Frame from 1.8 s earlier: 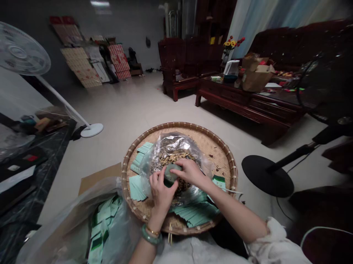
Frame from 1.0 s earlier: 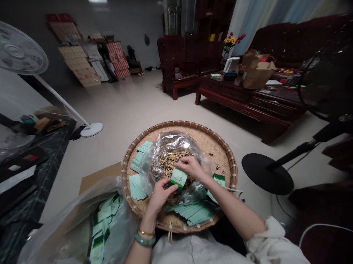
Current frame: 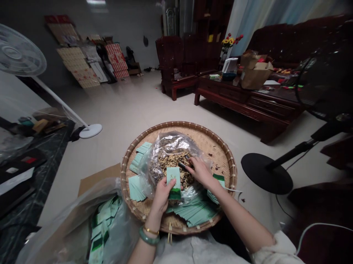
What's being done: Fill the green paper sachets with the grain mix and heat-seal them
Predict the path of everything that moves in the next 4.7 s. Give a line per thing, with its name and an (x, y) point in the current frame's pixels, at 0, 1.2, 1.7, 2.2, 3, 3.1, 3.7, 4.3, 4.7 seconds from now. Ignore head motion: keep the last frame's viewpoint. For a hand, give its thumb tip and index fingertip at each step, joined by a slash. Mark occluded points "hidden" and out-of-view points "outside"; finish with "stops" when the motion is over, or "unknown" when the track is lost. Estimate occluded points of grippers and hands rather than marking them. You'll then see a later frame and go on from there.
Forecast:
green paper sachet: (174, 183) (177, 188) (177, 189) (175, 190) (175, 190) (175, 190) (177, 190) (180, 191) (179, 186)
black handheld heat sealer: (186, 167) (185, 175) (188, 177) (186, 175) (191, 163) (190, 164) (189, 175) (186, 175) (186, 167)
left hand: (177, 179)/(177, 177) (183, 183)/(180, 177) (175, 171)/(176, 170) (182, 182)/(181, 178) (176, 174)/(176, 177) (174, 174)/(177, 177) (173, 174)/(177, 182) (186, 191)/(184, 186) (185, 191)/(183, 186)
right hand: (186, 166)/(187, 163) (187, 178)/(181, 172) (186, 179)/(179, 174) (186, 181)/(181, 170) (191, 170)/(189, 159) (189, 171)/(189, 160) (190, 181)/(186, 175) (186, 180)/(183, 173) (186, 172)/(184, 165)

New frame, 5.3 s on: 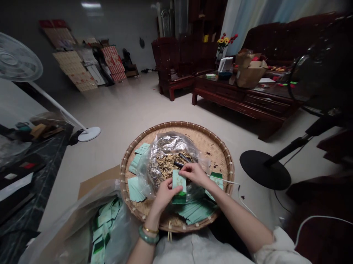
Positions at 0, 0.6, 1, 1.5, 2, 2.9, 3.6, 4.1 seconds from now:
green paper sachet: hidden hidden hidden hidden (178, 186) (179, 197) (180, 201) (180, 201)
left hand: (184, 186)/(182, 180) (168, 176)/(170, 179) (151, 174)/(158, 175) (158, 176)/(162, 174) (176, 182)/(171, 171) (177, 192)/(175, 178) (180, 192)/(175, 183) (179, 193)/(175, 183)
right hand: (179, 172)/(180, 174) (185, 166)/(183, 174) (179, 202)/(179, 202) (171, 205)/(170, 203) (180, 177)/(183, 178) (186, 186)/(184, 183) (182, 190)/(177, 182) (180, 191)/(181, 190)

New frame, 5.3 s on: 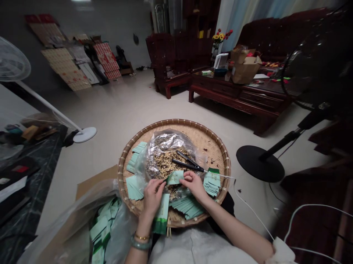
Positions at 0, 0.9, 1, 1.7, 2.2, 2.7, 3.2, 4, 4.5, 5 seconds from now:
green paper sachet: (175, 177) (177, 183) (175, 183) (167, 183) (158, 181) (158, 180) (167, 170) (166, 171) (163, 172) (154, 171)
left hand: (164, 183)/(165, 181) (165, 183)/(165, 184) (164, 182)/(164, 184) (169, 185)/(167, 175) (161, 184)/(155, 174) (162, 182)/(156, 172) (169, 173)/(165, 161) (169, 173)/(164, 162) (167, 173)/(159, 163) (159, 173)/(150, 164)
right hand: (179, 180)/(184, 178) (179, 182)/(174, 182) (179, 179)/(174, 182) (178, 166)/(173, 175) (171, 179)/(162, 164) (169, 170)/(165, 165) (168, 156)/(165, 150) (172, 165)/(164, 159) (176, 161)/(169, 161) (171, 174)/(166, 170)

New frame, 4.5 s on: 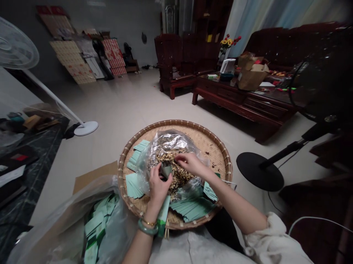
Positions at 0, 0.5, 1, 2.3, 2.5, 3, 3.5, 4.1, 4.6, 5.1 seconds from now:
green paper sachet: (165, 172) (156, 170) (157, 170) (167, 171) (168, 171) (168, 172) (166, 173) (165, 175) (167, 172) (166, 176)
left hand: (169, 173)/(162, 162) (162, 172)/(153, 162) (162, 172)/(153, 163) (169, 174)/(164, 161) (169, 175)/(165, 161) (170, 175)/(165, 161) (169, 175)/(163, 162) (169, 176)/(160, 164) (171, 178)/(164, 163) (170, 178)/(168, 172)
right hand: (179, 162)/(172, 161) (173, 174)/(168, 170) (170, 176)/(167, 176) (174, 157)/(167, 152) (171, 159)/(165, 153) (170, 164)/(166, 155) (171, 174)/(169, 165) (179, 165)/(176, 163) (174, 171)/(174, 173) (178, 163)/(176, 161)

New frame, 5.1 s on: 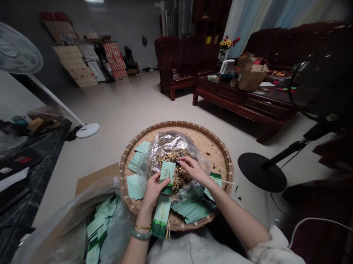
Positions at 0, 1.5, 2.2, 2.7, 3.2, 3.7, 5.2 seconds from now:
black handheld heat sealer: hidden (186, 161) (187, 165) (181, 169) (181, 168) (188, 165) (185, 168)
green paper sachet: (167, 177) (173, 178) (173, 181) (174, 182) (174, 181) (175, 179) (175, 182)
left hand: (171, 179)/(169, 173) (180, 179)/(179, 179) (176, 175)/(178, 178) (178, 177)/(179, 180) (173, 175)/(176, 179) stops
right hand: (179, 164)/(176, 162) (184, 161)/(184, 159) (188, 172)/(183, 165) (183, 172)/(178, 169) (182, 171)/(179, 169) (185, 167)/(182, 165) (183, 170)/(181, 167)

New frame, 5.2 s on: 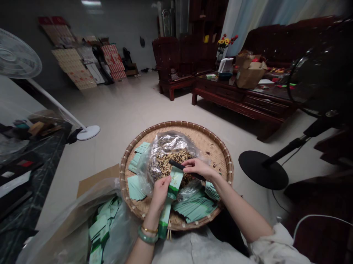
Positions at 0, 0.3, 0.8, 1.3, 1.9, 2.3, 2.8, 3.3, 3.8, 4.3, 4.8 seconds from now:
black handheld heat sealer: (184, 168) (188, 159) (192, 166) stops
green paper sachet: (175, 182) (173, 180) (179, 186) (111, 200) hidden hidden hidden hidden hidden hidden hidden
green paper sachet: (164, 219) (164, 219) (164, 219) (164, 219) (172, 185) (170, 182) (171, 182) (170, 176) (172, 182) (174, 185) (166, 184)
left hand: (173, 176)/(176, 180) (171, 176)/(174, 179) (177, 179)/(179, 185) (127, 181)/(134, 182) (170, 183)/(168, 175) (171, 181)/(170, 180) (173, 183)/(174, 182) (168, 178)/(167, 177) (165, 178)/(167, 175) (173, 190)/(173, 176) (168, 188)/(164, 176)
right hand: (183, 170)/(180, 167) (187, 166)/(189, 159) (176, 167)/(181, 173) (177, 165)/(175, 175) (177, 178)/(174, 177) (178, 177)/(174, 165) (176, 176)/(177, 175) (180, 173)/(180, 175) (178, 178)/(172, 182) (176, 179)/(174, 188) (172, 172)/(162, 159)

